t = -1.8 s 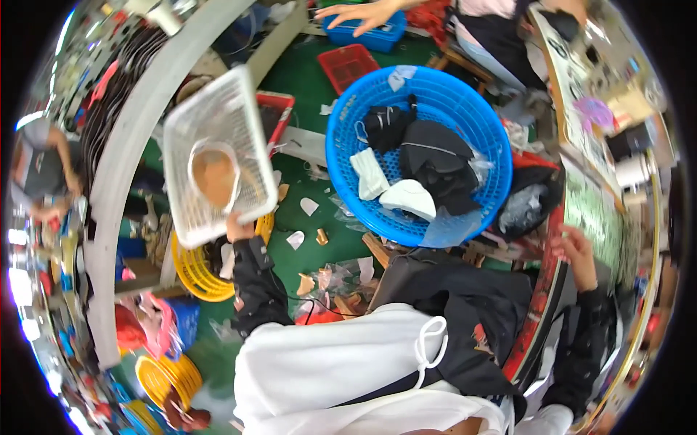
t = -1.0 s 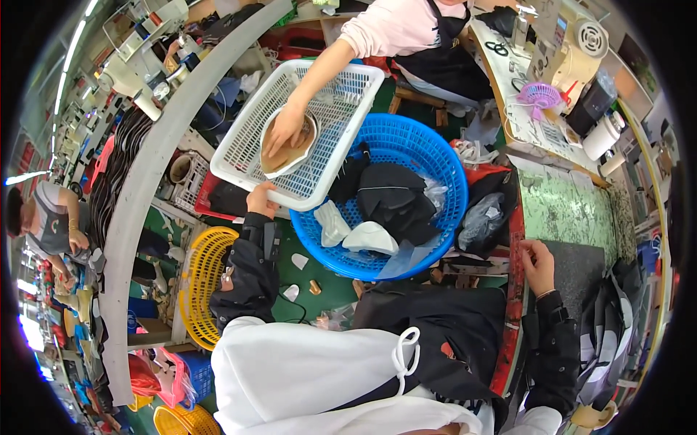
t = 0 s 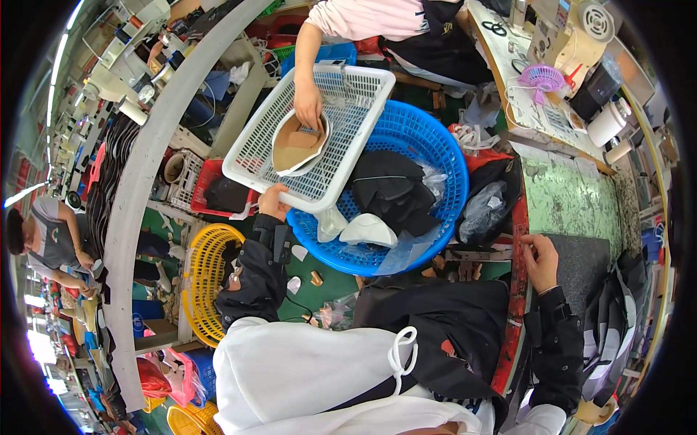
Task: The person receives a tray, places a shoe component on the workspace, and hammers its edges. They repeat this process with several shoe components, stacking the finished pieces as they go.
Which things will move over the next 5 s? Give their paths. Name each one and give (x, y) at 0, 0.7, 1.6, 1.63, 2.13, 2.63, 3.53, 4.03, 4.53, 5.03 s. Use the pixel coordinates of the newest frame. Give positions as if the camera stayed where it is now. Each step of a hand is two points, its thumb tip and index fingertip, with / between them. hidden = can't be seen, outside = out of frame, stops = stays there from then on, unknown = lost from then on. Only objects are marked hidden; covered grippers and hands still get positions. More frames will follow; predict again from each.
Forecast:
white plastic tray: (310, 135) (335, 74) hidden hidden hidden hidden hidden hidden hidden hidden
hammer: hidden hidden hidden hidden (560, 223) (490, 152) (439, 138) (524, 74) (425, 139) (424, 135)
black and grey shoe component: hidden hidden (430, 210) (430, 210) (431, 270) (310, 242) (299, 216) (312, 211) (319, 221) (305, 217)
left hand: (283, 186)/(282, 182) (285, 132)/(287, 131) (154, 328)/(144, 319) (166, 309)/(155, 297) (409, 286)/(412, 239) (298, 274)/(281, 218) (332, 164)/(331, 147) (347, 146)/(347, 140) (348, 167)/(354, 158) (341, 198)/(346, 171)
right hand: (528, 246)/(526, 241) (550, 260)/(550, 249) (443, 91)/(434, 76) (445, 104)/(435, 90) (459, 250)/(462, 230) (494, 159)/(493, 144) (427, 165)/(427, 146) (493, 96)/(495, 73) (414, 161)/(404, 139) (410, 160)/(402, 143)

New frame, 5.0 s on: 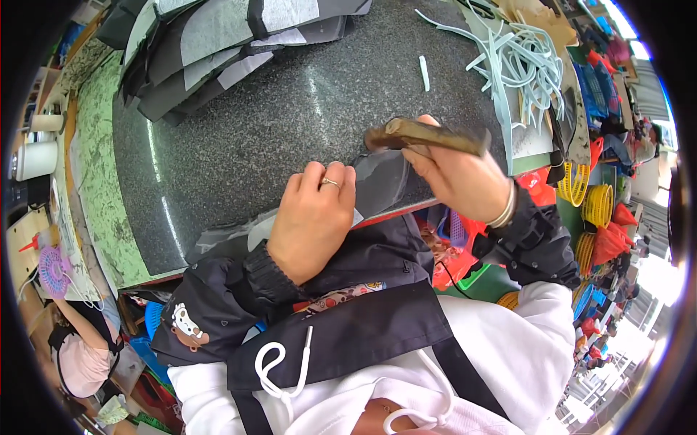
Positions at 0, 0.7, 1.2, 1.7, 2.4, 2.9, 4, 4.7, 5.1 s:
hammer: (425, 136) (423, 166) (450, 171) (429, 176) (428, 186) (411, 188) (369, 180) (507, 6) outside
black and grey shoe component: (305, 217) (349, 207) (380, 214) (384, 214) (421, 194) (418, 193) (415, 182) (139, 77) (139, 77)
black and grey shoe component: (411, 64) (411, 64) (411, 64) (411, 64) (411, 64) (411, 64) (411, 64) (411, 64) outside
left hand: (341, 199)/(347, 171) (345, 191)/(345, 175) (368, 211)/(371, 194) (349, 216)/(356, 204) (354, 199)/(366, 184) (341, 204)/(348, 194) (350, 218)/(343, 195) outside (355, 13)/outside
right hand: (411, 160)/(402, 143) (422, 178)/(415, 160) (439, 190)/(428, 174) (427, 197)/(405, 183) (434, 197)/(424, 182) (410, 201)/(394, 186) (373, 187)/(367, 175) (498, 13)/(501, 17) outside

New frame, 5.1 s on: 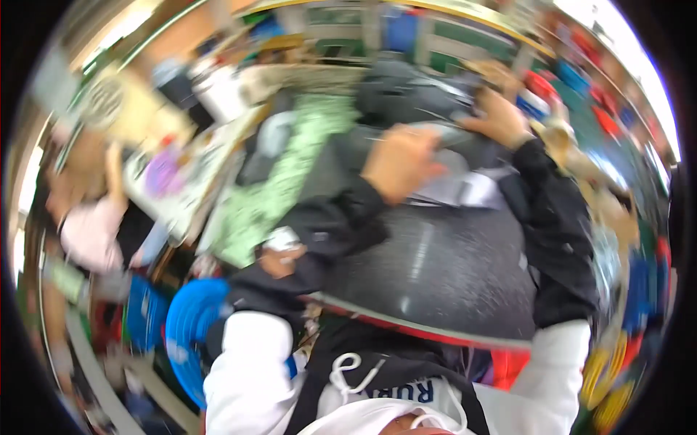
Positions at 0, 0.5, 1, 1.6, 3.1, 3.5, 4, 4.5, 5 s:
hammer: (490, 78) (481, 77) (452, 322) (496, 304) (475, 290) (494, 284) (467, 290) (433, 294) (407, 298)
black and grey shoe component: (430, 137) (414, 313) (393, 313) (398, 320) (403, 319) (425, 316) (419, 319) (411, 321) (404, 319)
left hand: (443, 171)/(433, 145) (410, 316)/(408, 290) (412, 303)/(403, 288) (430, 301)/(434, 294) (410, 305)/(413, 297) (412, 306)/(420, 292) (388, 307)/(401, 296) (359, 299)/(369, 296) (350, 297)/(356, 292)
right hand: (470, 122)/(486, 99) (508, 118)/(509, 105) (442, 329)/(446, 319) (478, 316)/(476, 301) (456, 301)/(452, 288) (477, 301)/(474, 287) (449, 306)/(442, 286) (420, 314)/(408, 293) (399, 309)/(393, 299)

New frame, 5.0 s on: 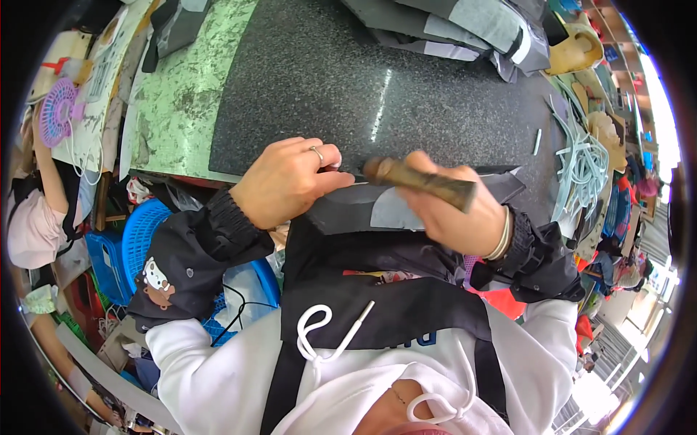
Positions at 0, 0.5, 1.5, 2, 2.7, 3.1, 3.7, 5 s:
hammer: (419, 182) (384, 181) (544, 48) (560, 39) (497, 207) (501, 201) (502, 176) (520, 154)
black and grey shoe component: (408, 207) (397, 205) (172, 2) stops
black and grey shoe component: hidden hidden outside (417, 149) (390, 201) (387, 223) (396, 214) (436, 183)
left hand: (332, 187)/(340, 178) (322, 191)/(326, 175) outside (394, 149)/(434, 105) (455, 168)/(454, 158) (448, 175)/(447, 164) (419, 206)/(437, 183) (434, 174)/(450, 157)
right hand: (409, 198)/(400, 184) (380, 183)/(377, 166) (531, 52)/(527, 49) (533, 56)/(532, 40) (481, 225)/(480, 211) (492, 204)/(489, 189) (483, 190)/(480, 173) (497, 179)/(492, 153)

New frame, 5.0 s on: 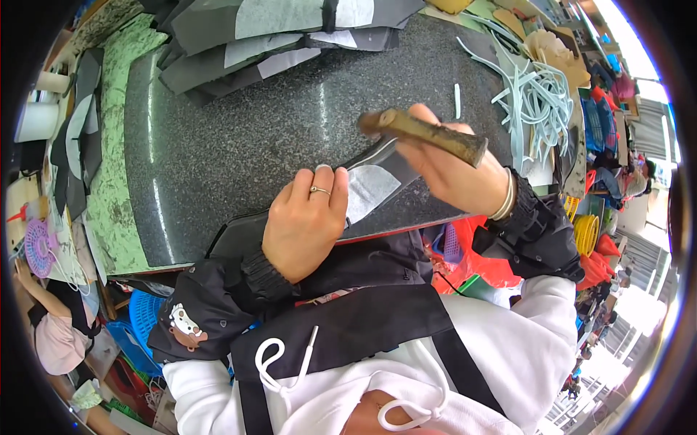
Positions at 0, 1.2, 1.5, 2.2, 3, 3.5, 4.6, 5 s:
hammer: (423, 133) (309, 206) (302, 217) (347, 100) outside (411, 207) (407, 167) (394, 165)
black and grey shoe component: (348, 198) (352, 203) (353, 203) (353, 185) (80, 133) stops
black and grey shoe component: hidden hidden hidden outside (290, 35) (298, 227) (288, 225) (309, 235)
left hand: (330, 197)/(339, 173) (242, 236)/(253, 218) (240, 231)/(234, 212) (310, 240)/(306, 214) (354, 97)/(325, 78) (264, 218)/(244, 207) (332, 208)/(346, 180) (316, 214)/(320, 197)
right hand: (402, 174)/(385, 147) (308, 226)/(285, 204) (301, 230)/(284, 210) (317, 140)/(316, 118) outside (411, 199)/(387, 181) (400, 178)/(395, 162) (386, 194)/(372, 178)

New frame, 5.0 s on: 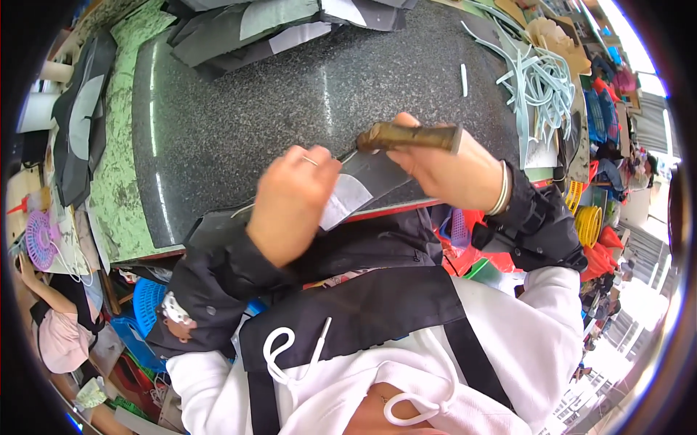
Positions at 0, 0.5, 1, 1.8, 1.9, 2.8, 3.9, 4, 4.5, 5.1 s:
hammer: (408, 137) (381, 177) (326, 208) (275, 206) (267, 193) (246, 123) outside outside (413, 209) (425, 133)
black and grey shoe component: (327, 203) (323, 207) (312, 218) (296, 218) (295, 215) (307, 202) (80, 109) stops
black and grey shoe component: hidden hidden hidden hidden hidden outside (419, 200) (380, 224) (326, 202) (335, 203)
left hand: (331, 186)/(336, 169) (300, 197)/(301, 176) (263, 216)/(271, 203) (224, 220)/(222, 214) (224, 218)/(220, 212) (274, 235)/(266, 219) (375, 213)/(380, 198) (335, 209)/(333, 197) (363, 146)/(358, 135) (348, 163)/(356, 150)
right hand: (401, 166)/(387, 150) (378, 194)/(363, 177) (333, 197)/(302, 181) (273, 206)/(258, 193) (267, 214)/(255, 202) (247, 151)/(246, 140) outside outside (408, 216)/(405, 201) (417, 150)/(409, 131)

